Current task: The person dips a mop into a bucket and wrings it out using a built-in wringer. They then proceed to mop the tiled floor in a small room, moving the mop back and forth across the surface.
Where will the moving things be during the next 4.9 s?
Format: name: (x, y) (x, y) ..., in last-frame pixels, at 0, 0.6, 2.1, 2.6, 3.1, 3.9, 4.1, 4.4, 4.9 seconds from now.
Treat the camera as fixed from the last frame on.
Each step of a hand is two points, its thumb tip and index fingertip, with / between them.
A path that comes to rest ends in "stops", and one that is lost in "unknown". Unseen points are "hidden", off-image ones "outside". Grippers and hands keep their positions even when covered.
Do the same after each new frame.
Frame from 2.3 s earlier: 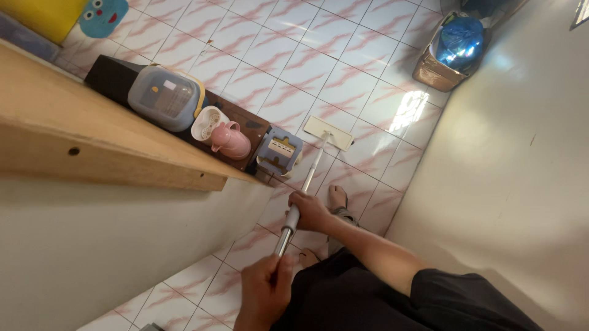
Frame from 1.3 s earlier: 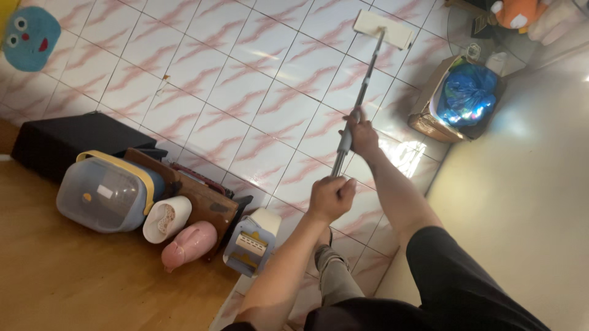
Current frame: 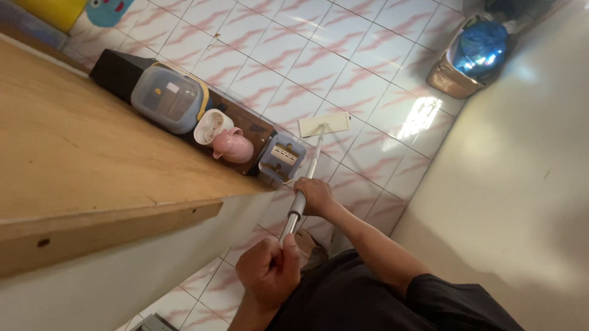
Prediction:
flat mop with metal handle: (311, 169) (384, 185) (389, 240) (434, 148) (395, 214) (347, 247) (364, 203) (395, 142) (420, 78)
left hand: (291, 235)/(280, 262) (364, 252)/(357, 261) outside (442, 227)/(426, 232) (400, 317)/(378, 322) outside (344, 293)/(344, 309) (381, 207)/(383, 223) (402, 124)/(403, 145)
right hand: (298, 200)/(300, 194) (358, 200)/(362, 193) (351, 251)/(358, 249) (403, 169)/(404, 170) (359, 236)/(367, 232) (334, 262)/(329, 251) (342, 225)/(344, 212) (374, 178)/(373, 165) (400, 103)/(393, 105)

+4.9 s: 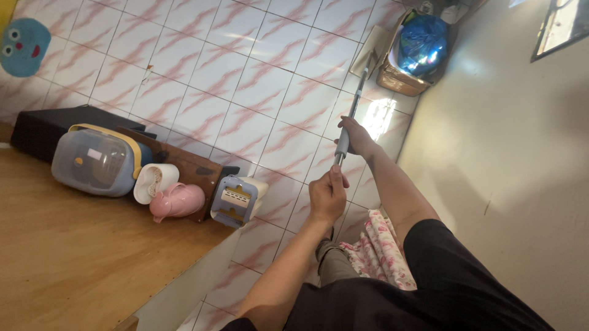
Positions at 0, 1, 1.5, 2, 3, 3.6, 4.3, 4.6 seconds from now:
flat mop with metal handle: (355, 101) outside (271, 291) (300, 96) (224, 250) (214, 280) (193, 221) (220, 259)
left hand: (337, 167)/(345, 185) outside outside (306, 179)/(295, 192) outside outside (194, 316)/outside outside
right hand: (345, 123)/(339, 123) outside/(267, 327) (274, 293)/(273, 283) (304, 142)/(301, 132) (229, 266)/(234, 257) (221, 282)/(225, 277) (214, 237)/(216, 229) (235, 264)/(235, 255)

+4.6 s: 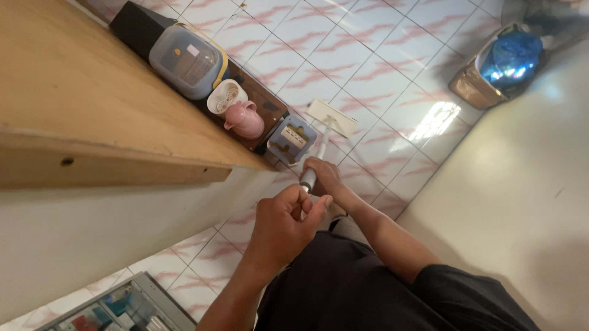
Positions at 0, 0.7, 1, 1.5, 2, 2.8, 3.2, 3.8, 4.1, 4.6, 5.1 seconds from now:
flat mop with metal handle: (322, 150) (359, 219) (341, 268) (427, 173) (439, 165) (313, 286) (332, 258) (396, 167) (425, 123) (378, 169) (356, 196)
left hand: (327, 200)/(305, 217) (322, 296)/(309, 302) outside (414, 252)/(391, 258) (422, 231)/(406, 234) outside outside (373, 231)/(352, 241) (408, 177)/(392, 185) (396, 224)/(375, 240) (289, 274)/(302, 234)
right hand: (304, 179)/(308, 172) (327, 234)/(335, 230) (311, 287)/(318, 282) (384, 201)/(389, 197) (395, 188)/(404, 185) (290, 289)/(297, 286) (309, 257)/(313, 253) (356, 193)/(364, 187) (386, 159)/(395, 152) (351, 195)/(361, 191) (354, 199)/(352, 194)

